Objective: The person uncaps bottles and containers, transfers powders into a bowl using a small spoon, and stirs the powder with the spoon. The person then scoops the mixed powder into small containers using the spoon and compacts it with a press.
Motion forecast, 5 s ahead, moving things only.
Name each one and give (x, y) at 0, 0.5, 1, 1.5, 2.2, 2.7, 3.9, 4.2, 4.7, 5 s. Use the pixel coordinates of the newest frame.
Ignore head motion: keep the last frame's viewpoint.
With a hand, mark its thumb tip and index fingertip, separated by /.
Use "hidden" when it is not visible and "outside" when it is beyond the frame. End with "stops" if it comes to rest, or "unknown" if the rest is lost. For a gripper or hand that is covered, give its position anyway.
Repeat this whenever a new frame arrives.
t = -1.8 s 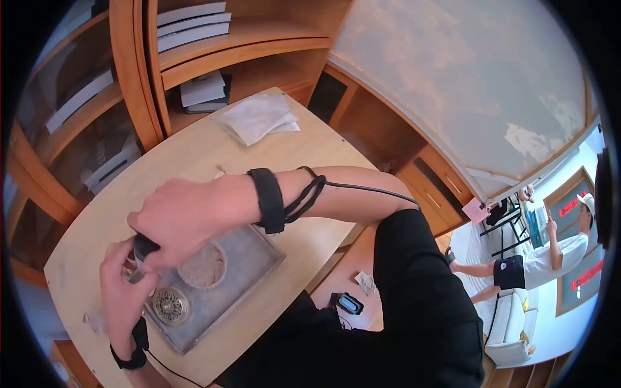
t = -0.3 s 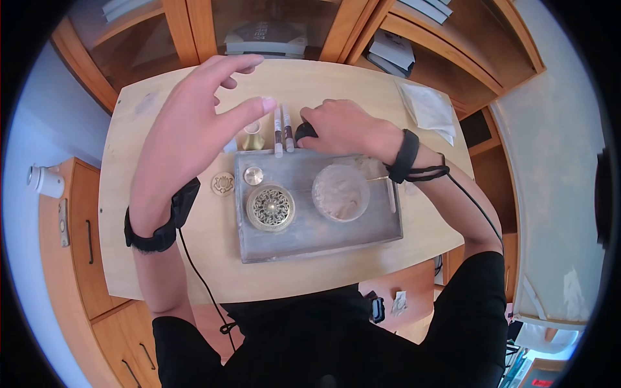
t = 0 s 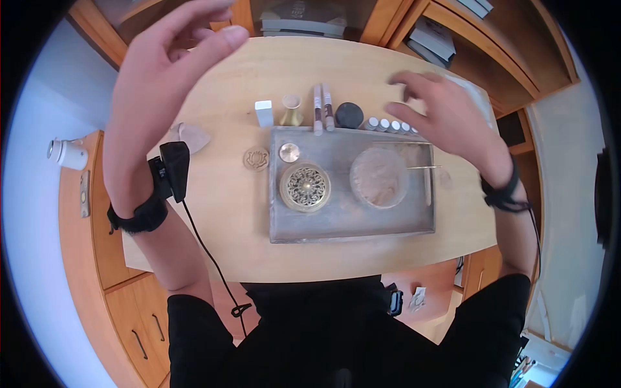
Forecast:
slim plastic tube with brown label: (328, 107) (328, 107) (328, 107) (328, 107) (328, 107) (328, 107) (328, 107) (328, 107) (332, 102) (365, 77)
left hand: (226, 37)/(226, 8) (287, 71)/(280, 36) (365, 150)/(368, 133) (350, 75)/(348, 55) (308, 38)/(293, 26) (313, 42)/(288, 25) (320, 37)/(283, 24) (299, 40)/(284, 19) (314, 36)/(280, 28) (305, 52)/(294, 34)
right hand: (390, 106)/(398, 85) (481, 200)/(481, 186) (465, 216)/(466, 203) (442, 155)/(443, 143) (354, 119)/(350, 103) (327, 134)/(324, 126) (335, 120)/(326, 113) (328, 136)/(320, 124) (339, 128)/(337, 118) (396, 67)/(394, 58)

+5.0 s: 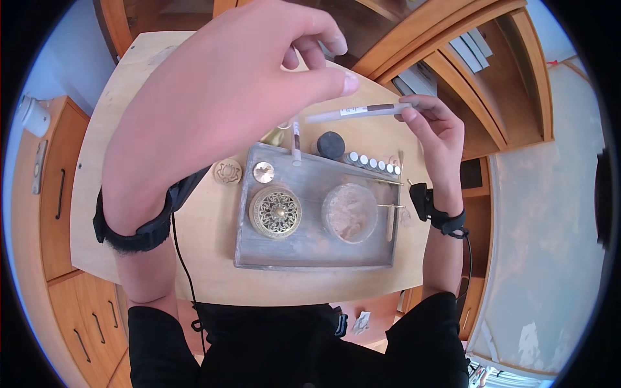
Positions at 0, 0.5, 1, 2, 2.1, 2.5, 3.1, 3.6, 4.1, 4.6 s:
slim plastic tube with brown label: (359, 112) (364, 141) (342, 143) (348, 143) (346, 141) (343, 143) (339, 142) (336, 135) (333, 135) (333, 131)
small translucent tube cap: (411, 106) (420, 141) (408, 145) (385, 153) (381, 149) (378, 151) (403, 205) (412, 227) (403, 224) (403, 224)
long thin brass spoon: (390, 206) (390, 206) (390, 206) (390, 206) (390, 206) (390, 206) (390, 206) (390, 206) (396, 207) (405, 201)
left hand: (344, 85)/(329, 58) (367, 165)/(373, 137) (375, 165)/(378, 150) (370, 158)/(375, 143) (368, 157)/(373, 140) (372, 162)/(370, 143) (369, 168)/(367, 149) (370, 172)/(365, 148) (372, 168)/(367, 146) (369, 164)/(368, 145)
right hand: (399, 114)/(398, 103) (405, 148)/(416, 138) (403, 157)/(406, 159) (398, 152)/(382, 168) (391, 154)/(380, 160) (389, 156)/(381, 154) (453, 186)/(449, 182) (412, 229)/(413, 226) (414, 219)/(417, 211) (416, 209)/(418, 206)

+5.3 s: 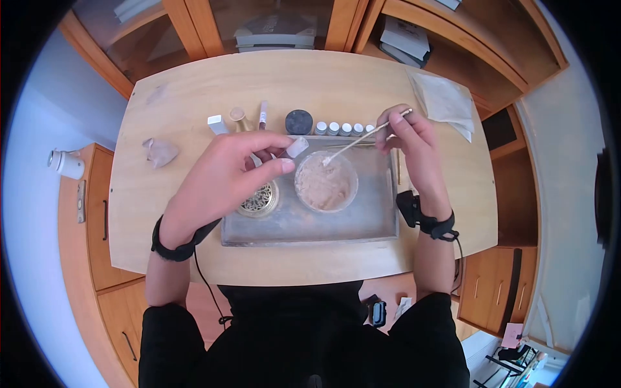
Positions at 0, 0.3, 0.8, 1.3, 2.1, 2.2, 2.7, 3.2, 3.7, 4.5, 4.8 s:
slim plastic tube with brown label: (286, 152) (290, 170) (297, 176) (298, 186) (304, 184) (305, 183) (308, 184) (311, 180) (311, 178) (307, 178) (306, 180)
long thin brass spoon: (367, 136) (370, 149) (364, 149) (360, 150) (363, 139) (363, 139) (367, 138) (366, 133) (366, 134) (366, 139) (360, 148)
left hand: (286, 169)/(286, 154) (290, 183)/(295, 164) (297, 187)/(292, 179) (295, 194)/(287, 186) (300, 195)/(296, 183) (302, 194)/(297, 182) (306, 195)/(302, 182) (311, 192)/(305, 178) (310, 190)/(306, 175) (302, 190)/(305, 173) (299, 192)/(303, 175)
right hand: (393, 112)/(380, 124) (391, 134)/(379, 142) (385, 133)/(375, 144) (373, 140)/(365, 153) (403, 123)/(387, 134) (404, 124)/(387, 135) (406, 134)/(392, 138) (409, 138)/(394, 138) (406, 138)/(395, 136) (391, 133)/(380, 143) (372, 143)/(363, 154)

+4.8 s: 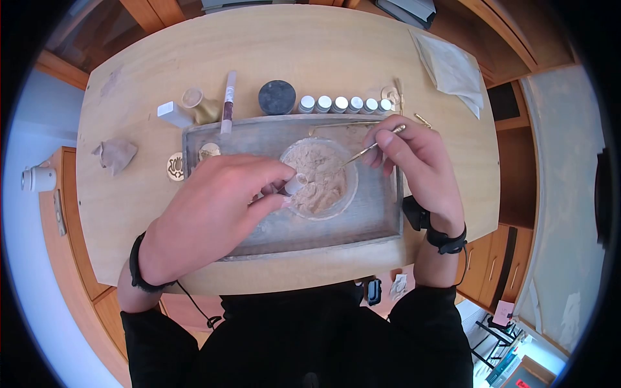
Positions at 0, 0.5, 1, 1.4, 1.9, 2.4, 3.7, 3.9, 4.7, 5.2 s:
long thin brass spoon: (369, 148) (389, 137) (386, 160) (378, 147) (386, 142) (384, 147) (393, 158) (392, 160) (366, 154) (394, 144)
right hand: (381, 132)/(367, 144) (441, 111)/(418, 119) (451, 155)/(418, 154) (394, 130)/(378, 139) (428, 112)/(406, 122) (404, 127)/(388, 137) (452, 151)/(426, 149) (454, 151)/(426, 148) (385, 136)/(369, 147) (453, 118)/(425, 125)

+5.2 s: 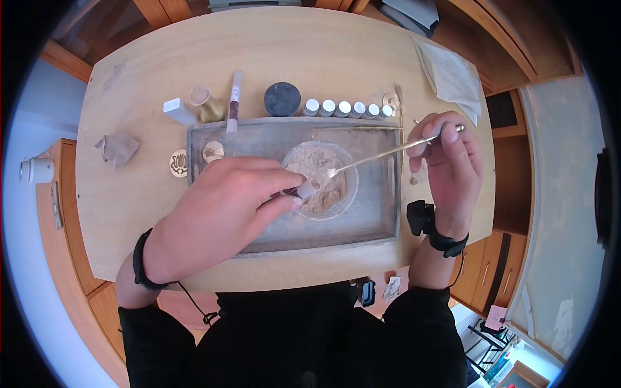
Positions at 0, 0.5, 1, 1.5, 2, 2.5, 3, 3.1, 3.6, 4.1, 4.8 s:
long thin brass spoon: (395, 149) (399, 166) (370, 160) (396, 148) (394, 163) (368, 161) (395, 148) (391, 150) (386, 145) (376, 160) (390, 165)
right hand: (452, 127)/(425, 133) (469, 165)/(437, 157) (386, 149)/(369, 155) (452, 125)/(426, 129) (468, 158)/(434, 153) (388, 142)/(373, 151) (452, 124)/(426, 129) (449, 127)/(420, 132) (451, 130)/(425, 130) (418, 127)/(398, 138) (466, 158)/(433, 152)

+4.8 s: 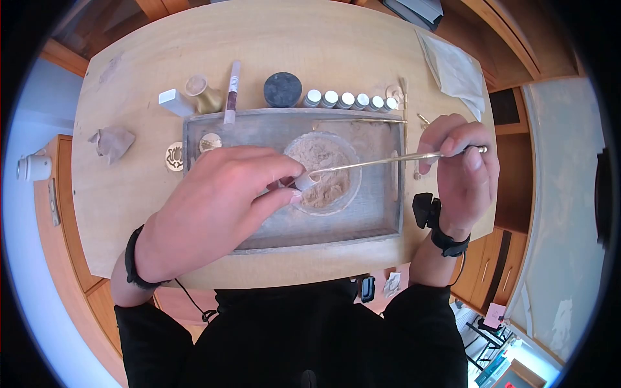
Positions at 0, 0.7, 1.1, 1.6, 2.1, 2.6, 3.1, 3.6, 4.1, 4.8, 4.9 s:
long thin brass spoon: (397, 159) (374, 153) (404, 141) (396, 158) (376, 155) (404, 140) (402, 148) (400, 149) (376, 157) (397, 152) (396, 156)
right hand: (476, 153)/(442, 146) (409, 125)/(390, 134) (463, 119)/(436, 122) (469, 153)/(437, 145) (390, 142)/(375, 145) (463, 117)/(436, 120) (470, 138)/(440, 135) (473, 147)/(444, 141) (404, 133)/(387, 142) (465, 137)/(433, 135) (467, 150)/(436, 144)

